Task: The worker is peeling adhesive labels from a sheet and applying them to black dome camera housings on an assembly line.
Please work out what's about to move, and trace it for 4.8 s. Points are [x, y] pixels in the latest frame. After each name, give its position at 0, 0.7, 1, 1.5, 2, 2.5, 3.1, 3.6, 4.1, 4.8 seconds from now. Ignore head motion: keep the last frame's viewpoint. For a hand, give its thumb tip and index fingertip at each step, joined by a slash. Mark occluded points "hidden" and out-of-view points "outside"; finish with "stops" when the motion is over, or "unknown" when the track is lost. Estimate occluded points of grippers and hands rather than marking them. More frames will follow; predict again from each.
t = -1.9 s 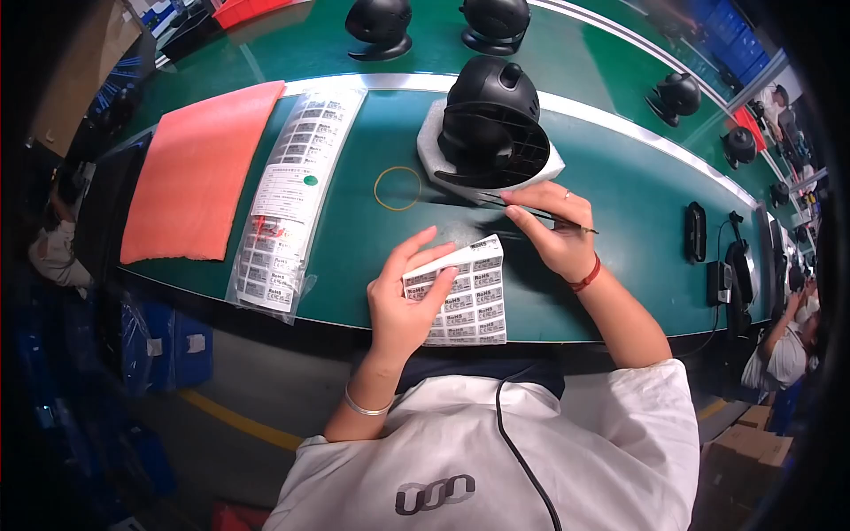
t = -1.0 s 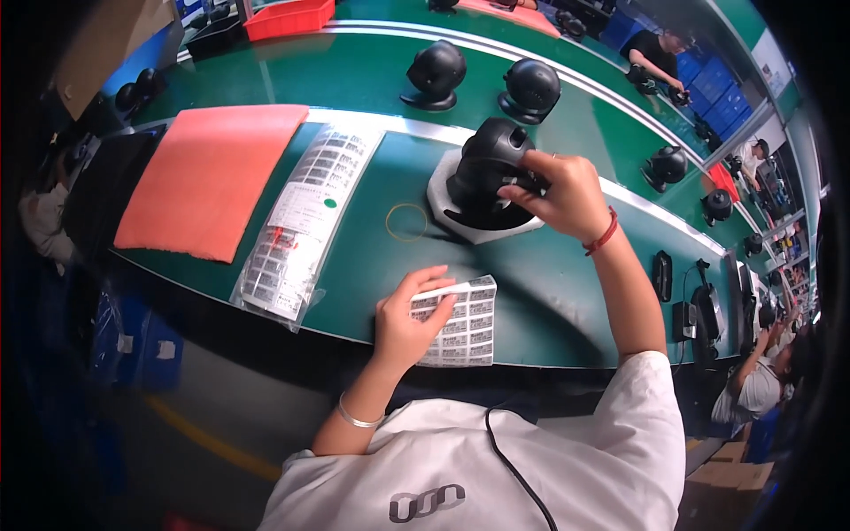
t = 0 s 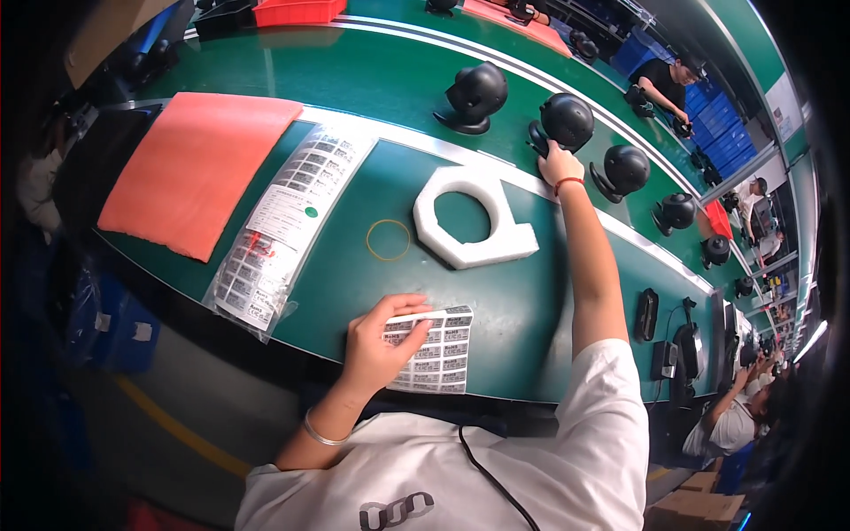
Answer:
black dome camera housing: [563, 125] [588, 136] [595, 147] [500, 187] [478, 202] stops
black tweezers: hidden hidden hidden hidden [486, 335] [492, 328] [545, 311] [512, 309] [524, 302] [505, 298]
left hand: [428, 324]/[419, 300] [427, 320]/[422, 299] [425, 319]/[417, 299] [424, 319]/[416, 297] [421, 322]/[408, 293] [427, 327]/[404, 278] stops
right hand: [542, 156]/[548, 141] [578, 164]/[582, 157] [590, 171]/[601, 163] [530, 212]/[531, 203] [456, 329]/[467, 311] [460, 321]/[464, 318] [534, 286]/[509, 287] [499, 322]/[493, 294] [509, 308]/[506, 299] [503, 305]/[499, 289]

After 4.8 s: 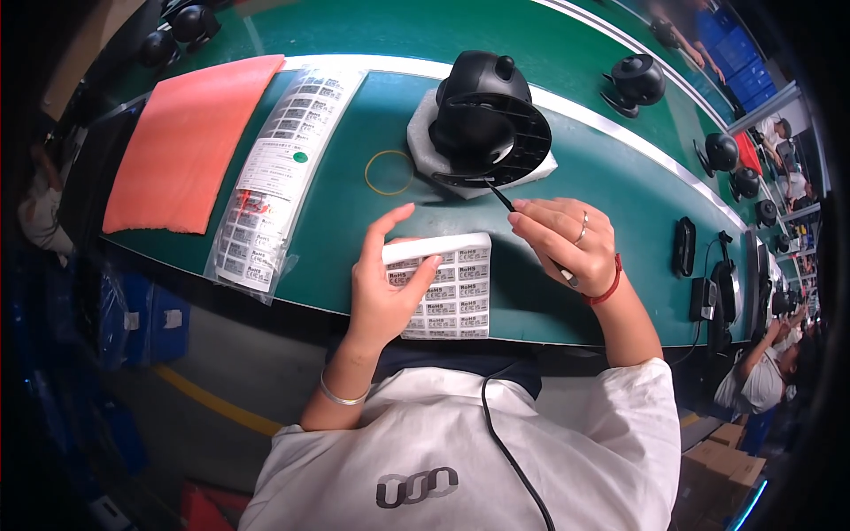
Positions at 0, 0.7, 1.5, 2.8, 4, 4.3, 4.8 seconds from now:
black dome camera housing: [487, 119] [487, 119] [494, 106] [698, 89] stops
black dome camera housing: [635, 84] [635, 84] [635, 84] [635, 84] [652, 117] [517, 101] [490, 119]
sheet of adhesive labels: [445, 287] [447, 287] [443, 286] [427, 285] [441, 287] [445, 288] [449, 283]
black tweezers: [529, 228] [557, 205] [530, 145] [630, 103] hidden hidden [579, 141]
left hand: [433, 263]/[408, 208] [436, 264]/[410, 209] [430, 258]/[410, 209] [412, 253]/[387, 213] [430, 247]/[409, 210] [437, 248]/[416, 208] [436, 247]/[426, 228]
right hand: [528, 236]/[521, 218] [539, 209]/[537, 197] [503, 149]/[525, 125] [640, 114]/[639, 114] [651, 137]/[669, 136] [541, 128]/[553, 110] [540, 142]/[561, 117]

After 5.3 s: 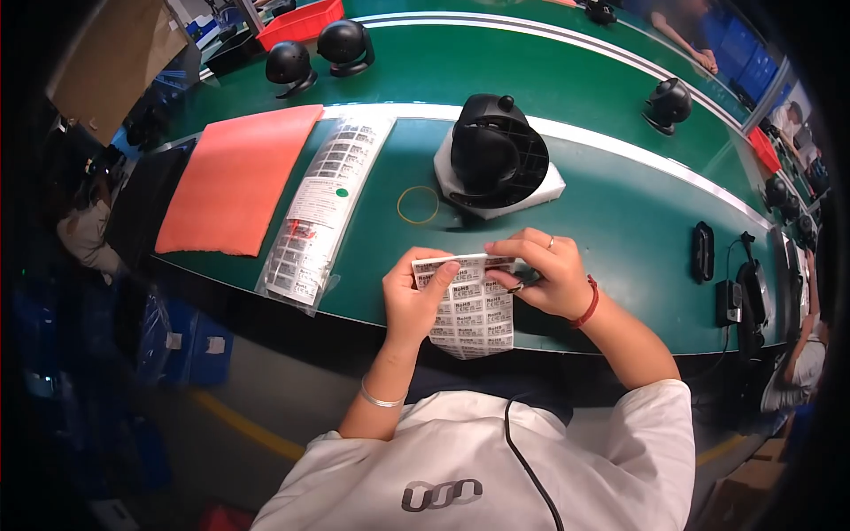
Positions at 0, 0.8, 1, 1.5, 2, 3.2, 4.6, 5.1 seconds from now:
black dome camera housing: [495, 150] [495, 150] [495, 150] [495, 150] [495, 150] [495, 150] [556, 62] [554, 58]
black tweezers: [521, 280] [528, 268] [527, 264] [560, 239] [538, 267] [545, 221] hidden hidden
left hand: [455, 263]/[446, 256] [447, 263]/[442, 251] [445, 266]/[441, 259] [460, 266]/[431, 224] [467, 273]/[437, 227] [467, 279]/[440, 231] [479, 275]/[459, 235] [477, 273]/[458, 236]
right hand: [491, 278]/[490, 249] [503, 275]/[499, 264] [512, 264]/[507, 258] [535, 256]/[530, 226] [523, 274]/[507, 256] [535, 227]/[527, 213] [573, 103]/[577, 98] [538, 97]/[540, 84]

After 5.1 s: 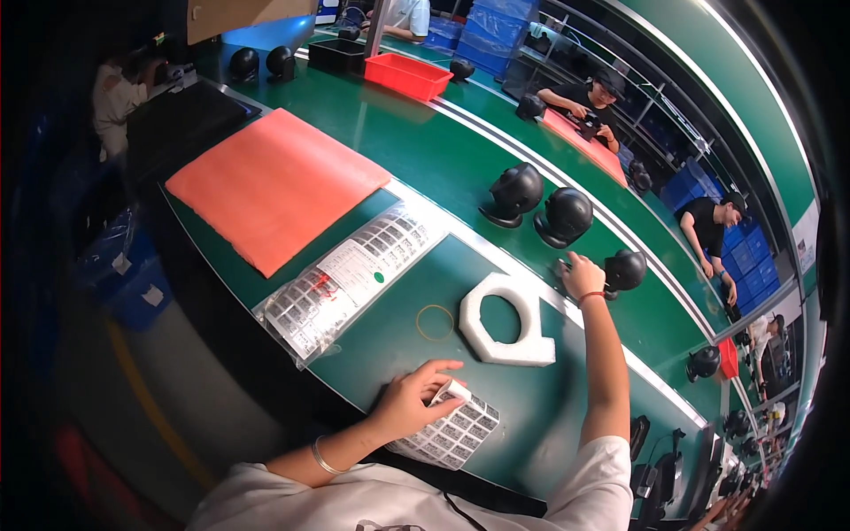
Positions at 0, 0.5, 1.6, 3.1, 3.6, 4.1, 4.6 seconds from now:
black dome camera housing: [564, 216] [576, 227] [503, 330] [522, 314] stops
black tweezers: hidden hidden hidden [531, 428] [538, 404] [528, 399] [536, 397]
right hand: [563, 267]/[570, 256] [556, 256]/[576, 252] [544, 344]/[548, 328] [510, 426]/[520, 404] [525, 402]/[524, 392] [525, 396]/[519, 383] [526, 388]/[521, 381]

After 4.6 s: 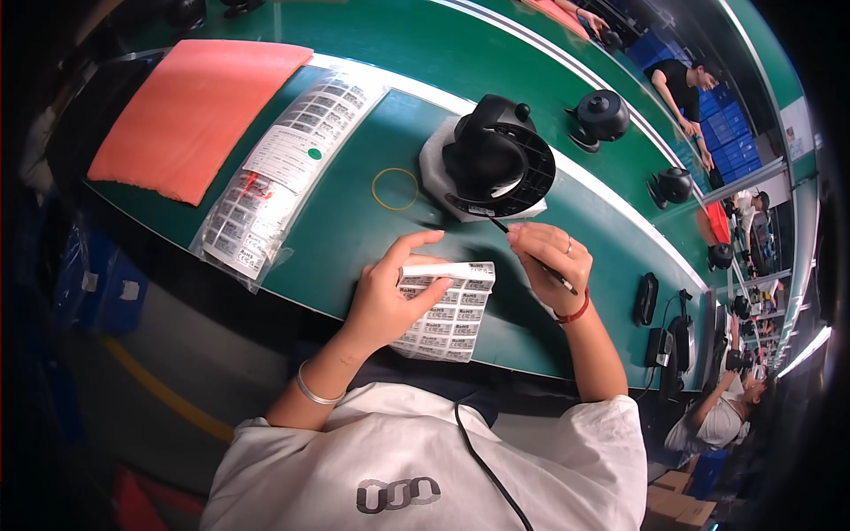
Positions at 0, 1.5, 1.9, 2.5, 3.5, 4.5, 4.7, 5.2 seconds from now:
black dome camera housing: [497, 157] [592, 98] [601, 115] [643, 152] stops
black dome camera housing: [599, 119] [599, 119] [599, 119] [682, 166] [510, 157] [501, 159] stops
black tweezers: [534, 256] hidden hidden hidden [542, 147] [577, 256] [582, 279] [548, 293]
left hand: [448, 282]/[439, 238] [438, 283]/[434, 252] [427, 282]/[421, 254] [422, 280]/[418, 254] [442, 285]/[440, 256] [438, 278]/[429, 242] [435, 271]/[422, 229] [433, 271]/[420, 230]
right hand: [519, 247]/[512, 239] [551, 136]/[555, 132] [576, 158]/[572, 141] [639, 183]/[637, 174] [528, 164]/[537, 131] [512, 266]/[503, 268] [583, 255]/[552, 271] [519, 296]/[528, 274]

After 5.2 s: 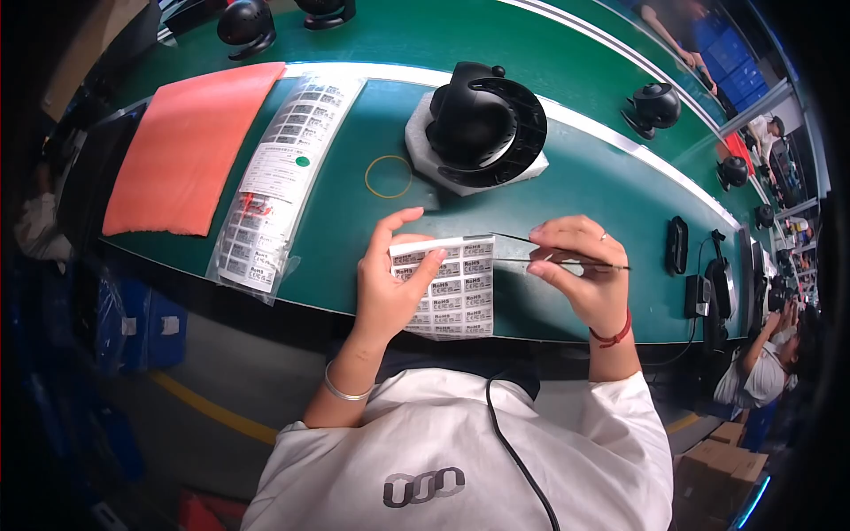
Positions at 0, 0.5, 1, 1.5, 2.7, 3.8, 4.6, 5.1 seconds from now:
black dome camera housing: [325, 8] [325, 8] [325, 8] [325, 8] [325, 8] [325, 8] outside [433, 21]
black tweezers: [560, 256] [547, 243] [543, 227] [542, 225] [599, 139] [519, 61] hidden hidden
right hand: [531, 264]/[536, 239] [528, 230]/[532, 224] [520, 210]/[524, 206] [519, 211]/[523, 205] [571, 150]/[558, 146] [511, 67]/[521, 53] [512, 25]/[516, 25] [544, 87]/[555, 81]

